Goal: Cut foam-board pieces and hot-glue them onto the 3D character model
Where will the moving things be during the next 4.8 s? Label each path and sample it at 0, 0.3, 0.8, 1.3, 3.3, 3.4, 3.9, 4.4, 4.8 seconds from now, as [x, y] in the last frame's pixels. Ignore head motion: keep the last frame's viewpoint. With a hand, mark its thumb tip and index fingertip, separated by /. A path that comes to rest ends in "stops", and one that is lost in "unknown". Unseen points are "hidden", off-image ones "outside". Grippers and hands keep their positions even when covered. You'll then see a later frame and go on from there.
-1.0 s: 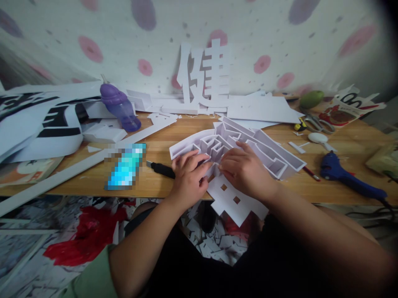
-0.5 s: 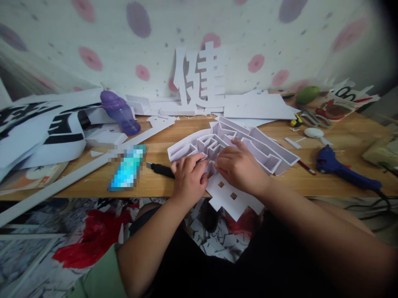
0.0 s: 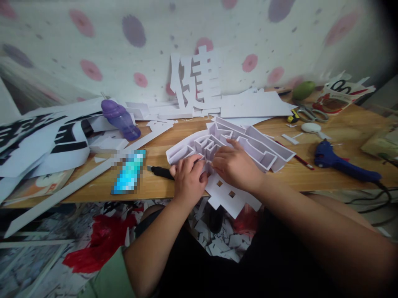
left hand: [203, 172]/[206, 164] [203, 171]/[207, 164] [203, 171]/[207, 164] [204, 171]/[206, 164] [199, 203]/[206, 198] [199, 201]/[204, 197] [199, 202]/[205, 195] [186, 190]/[187, 177] [180, 193]/[181, 189]
right hand: [216, 162]/[218, 169] [217, 163]/[218, 169] [218, 163]/[218, 170] [216, 165]/[216, 169] [224, 190]/[220, 177] [227, 193]/[218, 178] [223, 218]/[208, 206] [211, 217]/[205, 196] [224, 229]/[215, 210]

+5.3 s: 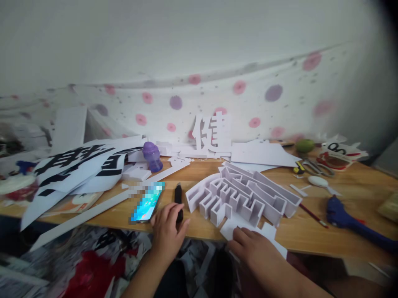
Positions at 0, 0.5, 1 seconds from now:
white 3D foam character model: [243, 200] [239, 197] [230, 196]
black utility knife: [178, 203] [179, 195] [179, 195]
left hand: [184, 217]/[184, 205] [189, 210]/[198, 201] [194, 217]/[196, 209]
right hand: [237, 253]/[233, 253] [240, 251]/[245, 248] [262, 239]/[246, 222]

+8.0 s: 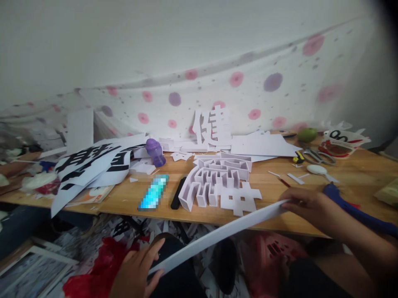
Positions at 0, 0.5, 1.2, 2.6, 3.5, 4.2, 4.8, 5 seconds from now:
long white foam-board strip: [190, 250] [200, 240] [180, 227] [180, 231] [182, 227] [182, 220] stops
left hand: [156, 265]/[164, 247] [195, 260]/[203, 230] [182, 234]/[184, 213] [189, 223]/[186, 242] [190, 218]/[191, 233] [190, 214]/[188, 232] [188, 209]/[191, 223] [189, 209]/[193, 221]
right hand: [281, 204]/[280, 206] [260, 208]/[257, 210] [245, 171]/[245, 168] [255, 187]/[255, 188] [253, 185]/[253, 186] [252, 186]/[255, 189] [250, 186]/[255, 191] [251, 186]/[257, 192]

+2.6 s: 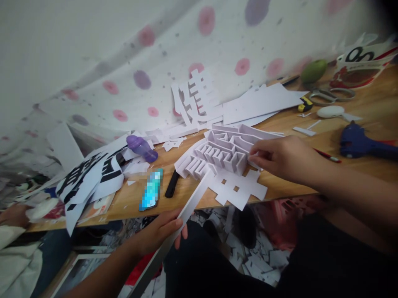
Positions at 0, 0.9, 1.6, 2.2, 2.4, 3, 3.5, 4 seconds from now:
long white foam-board strip: [177, 228] [180, 222] [177, 216] [173, 217] [173, 217] [172, 224] [212, 261] [213, 238]
left hand: [184, 218]/[187, 235] [186, 211]/[193, 223] [184, 207]/[187, 226] [182, 203]/[189, 214] [182, 202]/[191, 212] [172, 216]/[186, 229] [196, 286]/[215, 246] [217, 253]/[205, 217]
right hand: [252, 157]/[253, 158] [250, 156]/[252, 156] [249, 157]/[254, 159] [248, 157]/[255, 161] [248, 157]/[257, 162] [248, 159]/[255, 163] [224, 248]/[225, 238] [305, 131]/[303, 135]

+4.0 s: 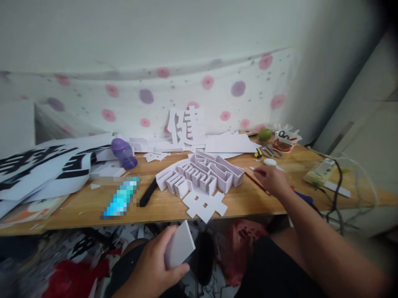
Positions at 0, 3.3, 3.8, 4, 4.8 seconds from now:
black utility knife: [149, 192] [166, 217] [172, 210] [196, 206] [201, 243]
long white foam-board strip: [180, 247] [163, 250] [167, 253] [161, 248] [162, 260]
left hand: [181, 260]/[177, 227] [156, 285]/[173, 237] [173, 279]/[170, 234] [162, 266]/[161, 227] [169, 287]/[169, 237]
right hand: [254, 171]/[254, 173] [287, 203]/[280, 192] [176, 229]/[166, 204] [189, 219]/[184, 215] [205, 242]/[205, 245]

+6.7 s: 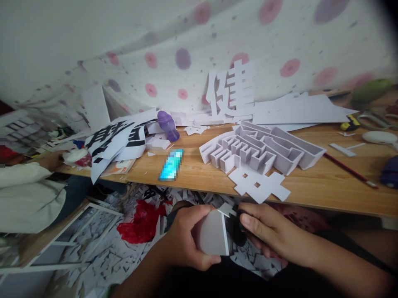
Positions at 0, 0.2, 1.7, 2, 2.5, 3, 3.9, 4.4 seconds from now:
black utility knife: [239, 217] [239, 220] [240, 237] [239, 243] [237, 213] [237, 224] [246, 213] [266, 211]
long white foam-board strip: [213, 234] [213, 236] [210, 229] [210, 222] [209, 224] [208, 225] [217, 224] [222, 238]
left hand: [220, 265]/[218, 216] [221, 268]/[219, 217] [219, 259]/[215, 214] [217, 249]/[215, 209] [218, 255]/[216, 214] [218, 258]/[215, 214] [225, 235]/[220, 209] [220, 261]/[227, 243]
right hand: [237, 217]/[249, 234] [236, 221]/[251, 238] [237, 241]/[246, 256] [238, 244]/[251, 260] [234, 212]/[247, 231] [233, 224]/[251, 242] [229, 219]/[228, 212] [246, 226]/[252, 223]

